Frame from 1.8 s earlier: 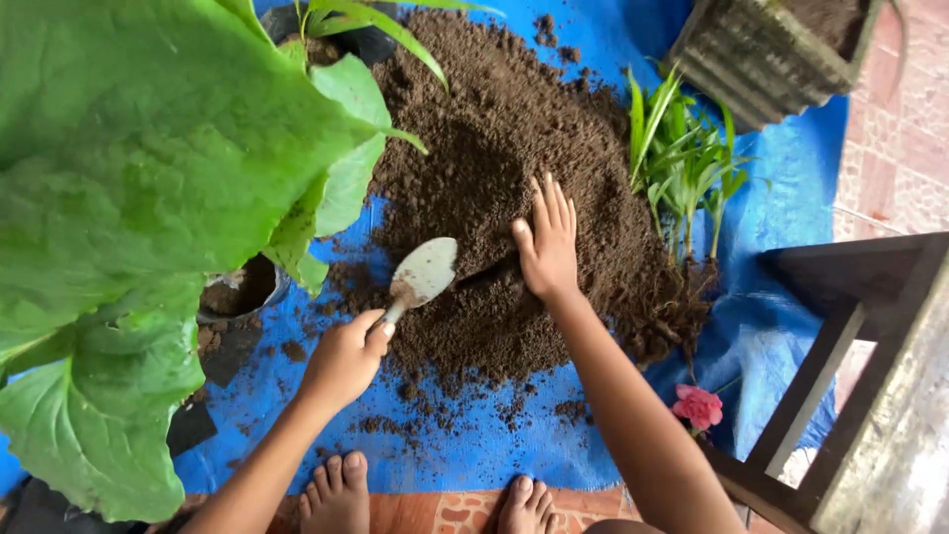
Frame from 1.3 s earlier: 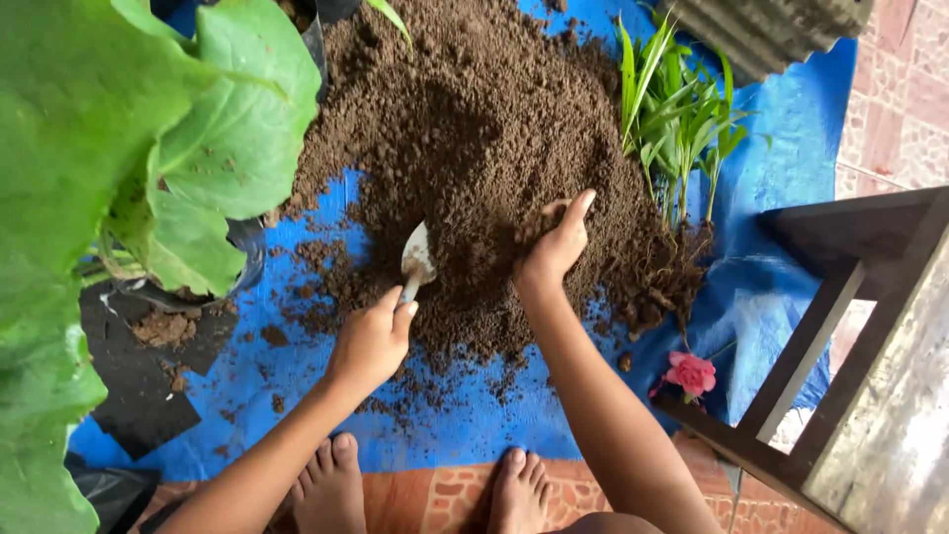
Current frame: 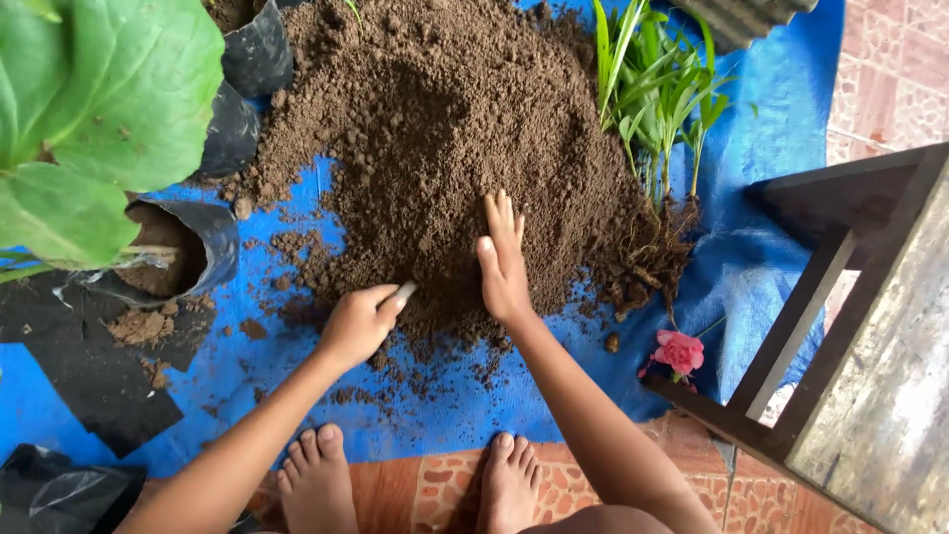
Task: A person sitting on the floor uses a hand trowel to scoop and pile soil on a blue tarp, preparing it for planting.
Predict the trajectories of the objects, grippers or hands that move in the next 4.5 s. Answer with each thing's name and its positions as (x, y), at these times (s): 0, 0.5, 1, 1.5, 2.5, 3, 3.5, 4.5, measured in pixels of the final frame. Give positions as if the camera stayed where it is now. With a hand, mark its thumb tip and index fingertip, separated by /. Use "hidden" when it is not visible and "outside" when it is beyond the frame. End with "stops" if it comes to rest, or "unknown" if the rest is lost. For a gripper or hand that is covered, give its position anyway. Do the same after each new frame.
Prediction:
metal hand trowel with blue handle: (406, 291) (427, 216) (320, 362) (453, 288) (378, 381) (467, 276) (333, 239) (418, 210)
left hand: (400, 305)/(400, 299) (396, 254)/(403, 227) (277, 388)/(282, 403) (453, 303)/(447, 324) (348, 402)/(352, 409) (448, 309)/(448, 290) (301, 312)/(307, 279) (395, 241)/(396, 222)
right hand: (483, 240)/(486, 197) (572, 177)/(516, 127) (605, 244)/(598, 213) (553, 261)/(557, 232) (538, 302)/(549, 271) (551, 254)/(534, 224) (579, 196)/(570, 159) (522, 135)/(500, 105)

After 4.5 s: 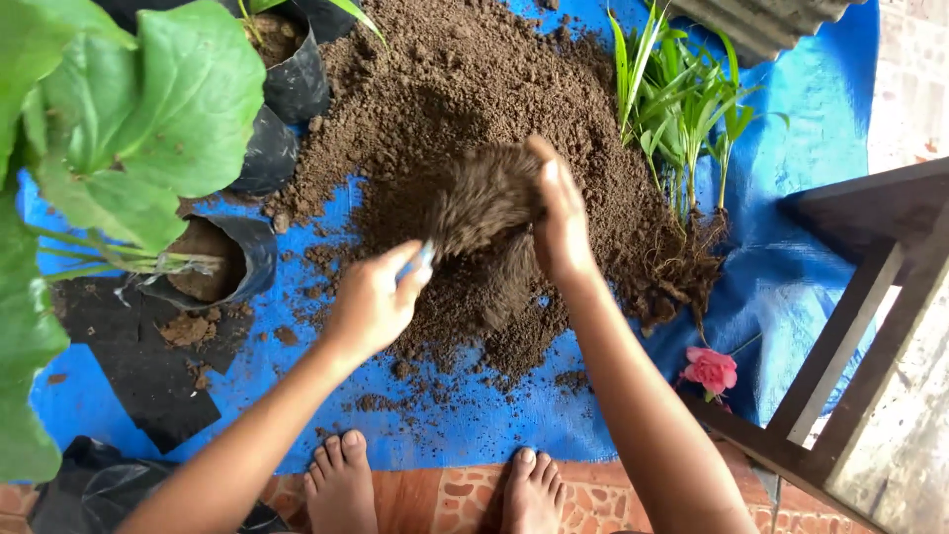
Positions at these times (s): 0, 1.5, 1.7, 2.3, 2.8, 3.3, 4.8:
metal hand trowel with blue handle: (445, 234) (430, 187) (391, 123) (421, 49) (444, 136) (461, 193) (473, 160)
left hand: (424, 264)/(425, 246) (388, 237)/(389, 216) (357, 183)/(357, 172) (399, 80)/(388, 73) (426, 157)/(425, 141) (408, 239)/(424, 215) (440, 221)/(454, 181)
right hand: (541, 161)/(521, 133) (519, 177)/(511, 141) (553, 176)/(543, 142) (599, 206)/(590, 178) (542, 201)/(548, 163) (529, 208)/(536, 169) (551, 220)/(557, 181)

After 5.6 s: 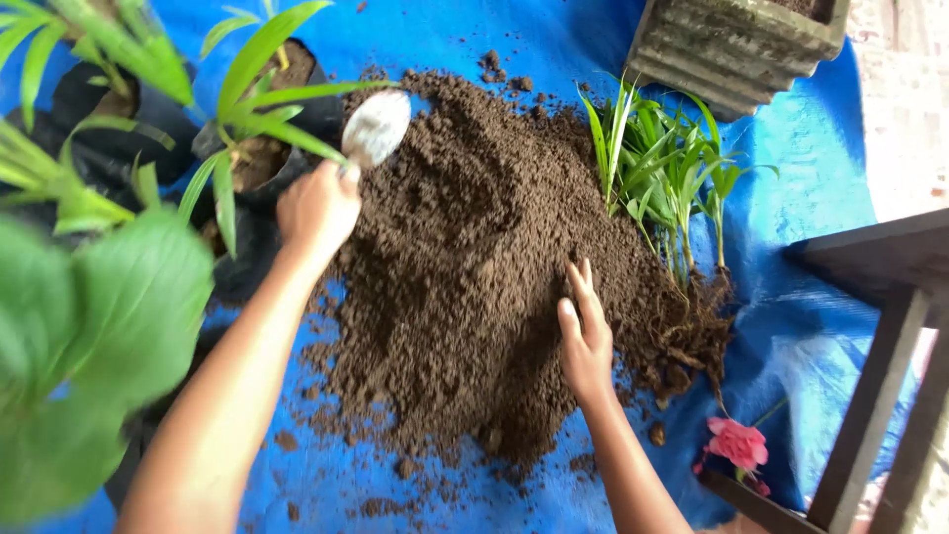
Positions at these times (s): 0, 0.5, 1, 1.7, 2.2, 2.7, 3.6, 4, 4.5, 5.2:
metal hand trowel with blue handle: (369, 142) (417, 144) (462, 210) (367, 351) (417, 374) (442, 356) (390, 376) (337, 424) (402, 321) (368, 341)
left hand: (353, 170)/(340, 182) (404, 142)/(401, 153) (448, 213)/(445, 213) (336, 404)/(337, 382) (425, 381)/(419, 370) (430, 388)/(428, 369) (354, 437)/(355, 407) (298, 493)/(295, 474) (402, 336)/(395, 319) (324, 415)/(325, 380)
right hand: (564, 300)/(571, 262) (578, 309)/(580, 281) (583, 281)/(587, 245) (576, 292)/(574, 251) (501, 299)/(484, 274) (478, 296)/(497, 271) (556, 332)/(562, 299) (571, 340)/(575, 306) (526, 250)/(516, 222) (597, 272)/(571, 244)

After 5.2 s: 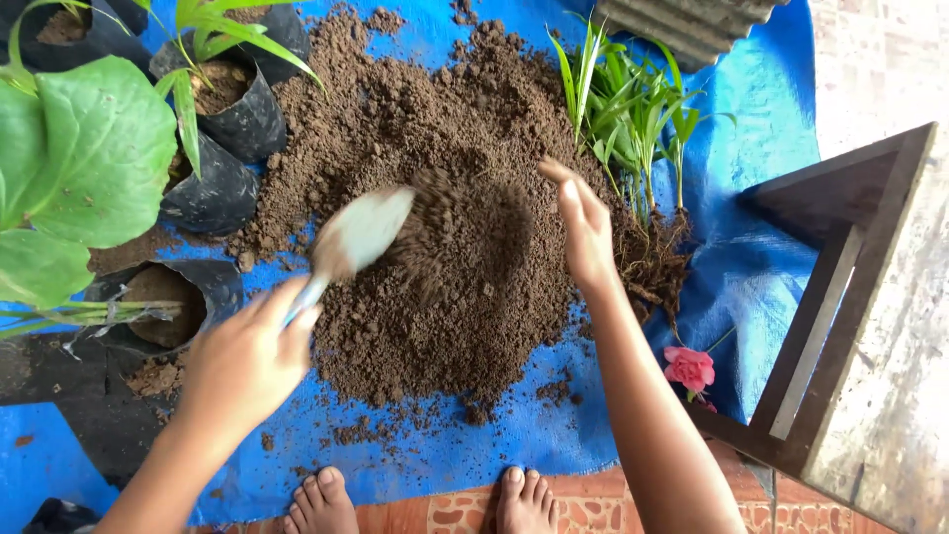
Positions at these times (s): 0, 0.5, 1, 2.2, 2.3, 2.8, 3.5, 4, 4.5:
metal hand trowel with blue handle: (346, 251) (405, 316) (424, 284) (439, 347) (443, 336) (405, 194) (412, 256) (386, 322) (400, 299)
left hand: (302, 315)/(303, 286) (411, 327)/(408, 321) (405, 309)/(407, 289) (437, 360)/(436, 343) (431, 359)/(432, 340) (367, 223)/(370, 204) (375, 304)/(391, 270) (377, 344)/(379, 337) (384, 319)/(382, 309)
right hand: (562, 182)/(540, 163) (509, 259)/(510, 225) (529, 223)/(520, 185) (490, 309)/(505, 279) (490, 298)/(504, 273) (538, 184)/(537, 177) (517, 259)/(526, 229) (515, 304)/(510, 283) (513, 259)/(525, 221)

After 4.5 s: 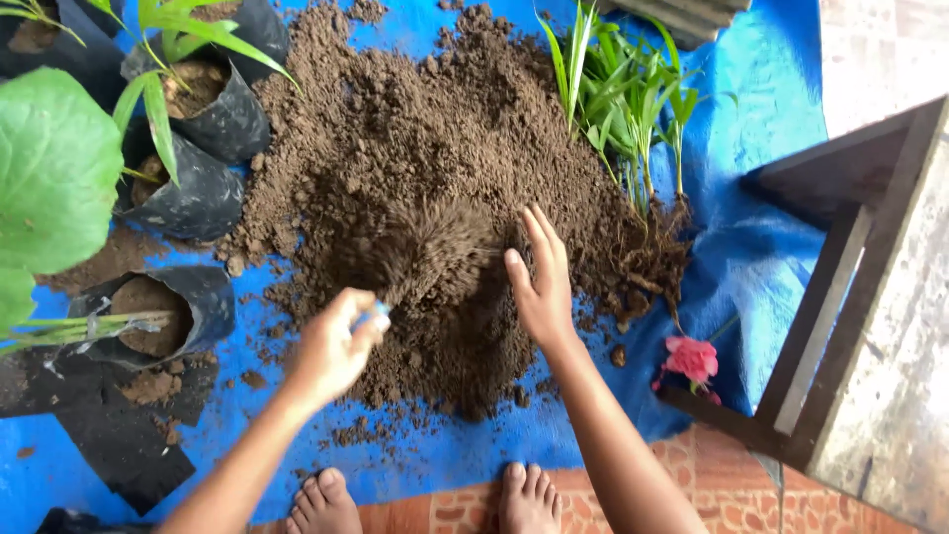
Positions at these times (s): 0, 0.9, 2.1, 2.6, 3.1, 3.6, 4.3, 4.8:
metal hand trowel with blue handle: (396, 292) (332, 299) (411, 177) (361, 395) (452, 306) (405, 151) (414, 321) (429, 224)
left hand: (380, 314)/(377, 302) (301, 363)/(300, 336) (372, 224)/(377, 191) (329, 434)/(333, 417) (459, 317)/(449, 310) (365, 216)/(365, 184) (403, 341)/(404, 330) (388, 243)/(399, 261)
right hand: (511, 248)/(522, 208) (522, 237)/(530, 196) (546, 175)/(530, 123) (544, 238)/(549, 205) (536, 260)/(545, 230) (547, 209)/(546, 162) (514, 269)/(520, 229) (524, 271)/(521, 231)

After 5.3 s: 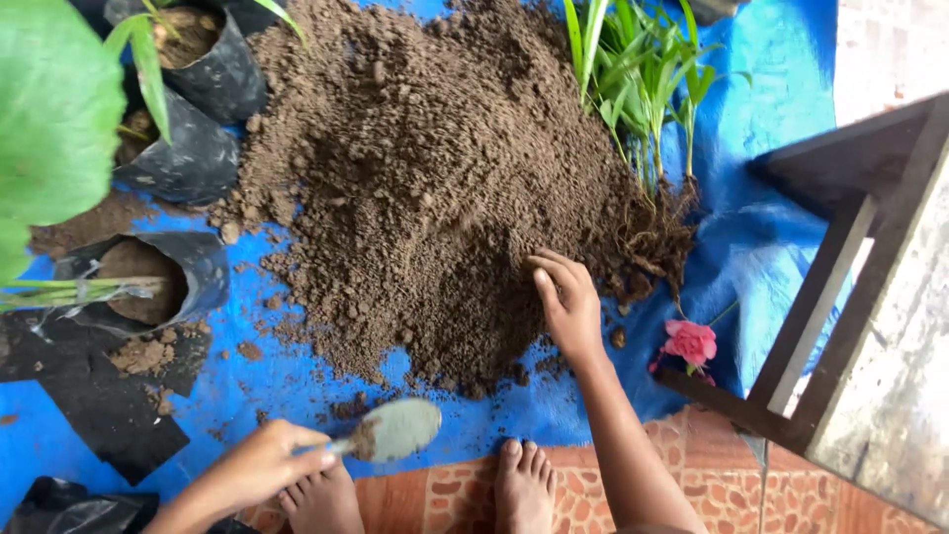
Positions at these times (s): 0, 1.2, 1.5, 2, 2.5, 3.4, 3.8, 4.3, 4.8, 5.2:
metal hand trowel with blue handle: (377, 436) (390, 405) (450, 299) (471, 293) (460, 301) (351, 322) (408, 234) (416, 218) (288, 323) (386, 274)
left hand: (329, 456)/(338, 454) (353, 419)/(353, 410) (439, 304)/(438, 306) (427, 295)/(431, 309) (451, 305)/(452, 309) (337, 326)/(310, 349) (371, 236)/(379, 241) (374, 238)/(390, 263) (307, 391)/(288, 379) (395, 289)/(390, 289)
right hand: (538, 277)/(534, 262) (506, 346)/(502, 312) (497, 328)/(504, 287) (576, 281)/(571, 241) (514, 297)/(503, 267) (479, 377)/(465, 355) (519, 329)/(527, 334) (525, 136)/(512, 115) (483, 160)/(488, 105) (491, 143)/(502, 106)

